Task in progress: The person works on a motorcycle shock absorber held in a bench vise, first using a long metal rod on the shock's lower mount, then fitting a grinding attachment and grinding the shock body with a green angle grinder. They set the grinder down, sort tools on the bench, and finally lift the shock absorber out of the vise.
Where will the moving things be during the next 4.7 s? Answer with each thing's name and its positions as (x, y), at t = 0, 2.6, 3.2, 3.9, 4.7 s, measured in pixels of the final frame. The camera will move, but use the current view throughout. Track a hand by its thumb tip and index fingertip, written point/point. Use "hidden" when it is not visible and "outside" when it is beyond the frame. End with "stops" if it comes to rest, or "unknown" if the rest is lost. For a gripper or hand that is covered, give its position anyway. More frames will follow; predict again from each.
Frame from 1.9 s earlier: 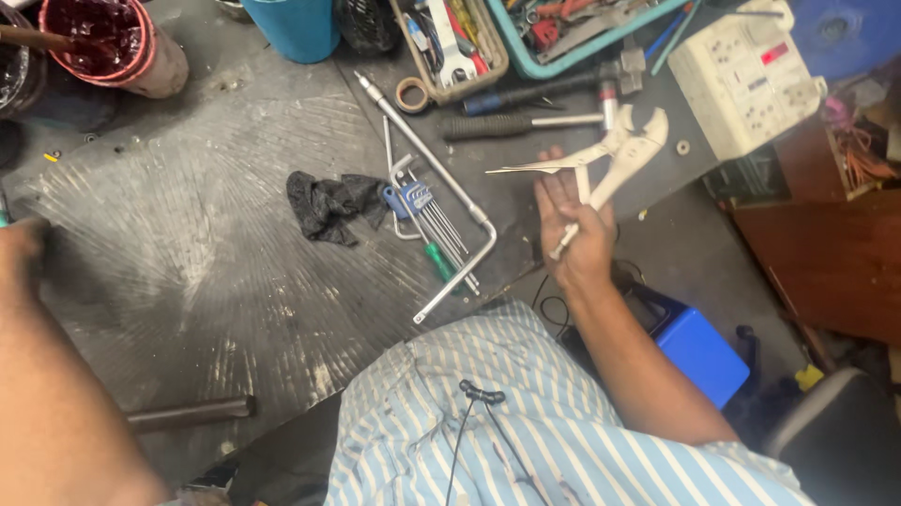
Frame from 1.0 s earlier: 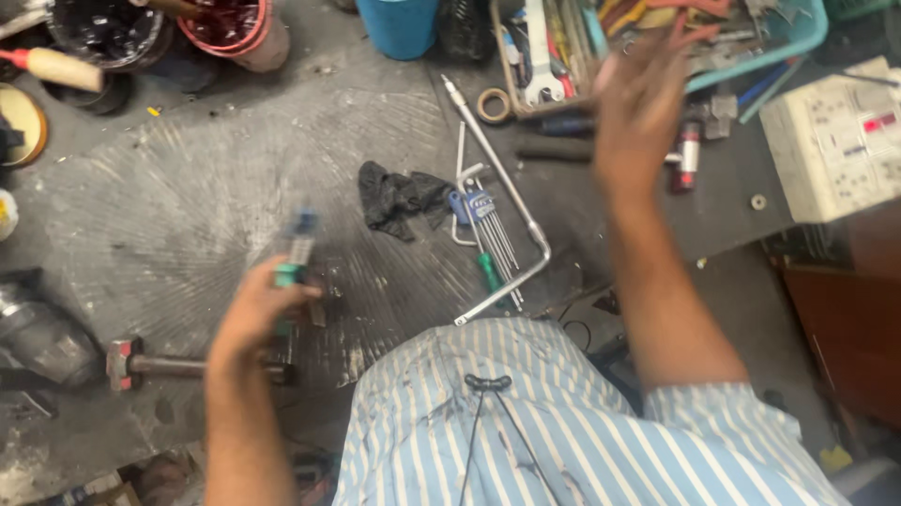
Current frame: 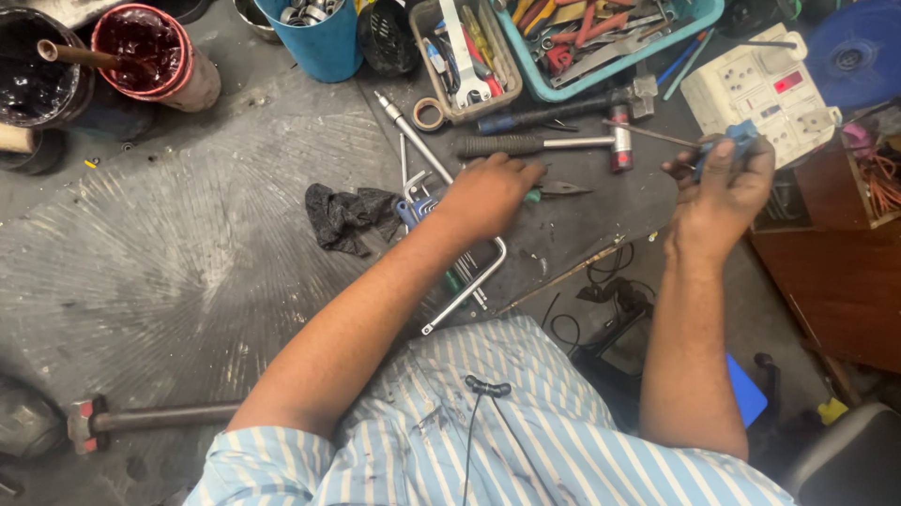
green-handled long-nose pliers: (546, 190) hidden hidden hidden (557, 15)
dark metal rod: hidden outside outside (32, 462) (511, 137)
left hand: (512, 195)/(540, 169) (326, 350)/(321, 339) (72, 450)/(50, 456) (83, 457)/(99, 441) (288, 391)/(281, 382)
right hand: (729, 141)/(735, 135) outside (390, 80)/(390, 50) (382, 371)/(378, 344) (513, 138)/(514, 96)

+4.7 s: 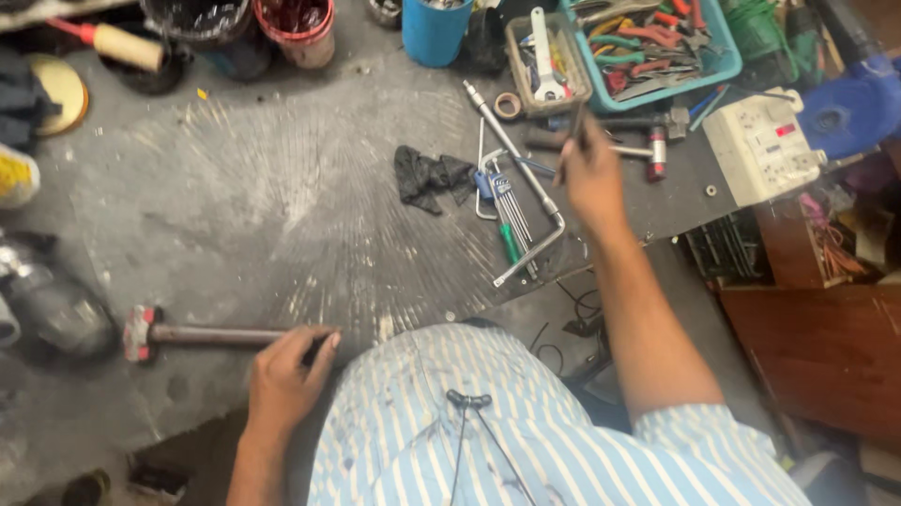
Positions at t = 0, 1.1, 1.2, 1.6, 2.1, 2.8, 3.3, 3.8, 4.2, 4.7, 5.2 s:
grey shock absorber body with square flange: (54, 305) (54, 305) (54, 305) (54, 272) (56, 281) (363, 293) (323, 282) (332, 266) (114, 347) outside outside
left hand: (336, 339)/(330, 330) (231, 399)/(221, 398) (218, 424)/(206, 422) outside (108, 453)/(104, 441) (243, 343)/(239, 332) (317, 338)/(282, 284) (342, 330)/(303, 276) (171, 345)/(199, 292) (42, 424)/(132, 354) (148, 470)/(166, 453)
right hand: (567, 146)/(572, 112) (270, 296)/(244, 250) (212, 296)/(186, 248) (133, 291)/(153, 223) (152, 280)/(172, 240) (342, 323)/(330, 275) (329, 327)/(321, 281) (348, 311)/(343, 274) (224, 348)/(188, 281) (76, 453)/(36, 382) outside

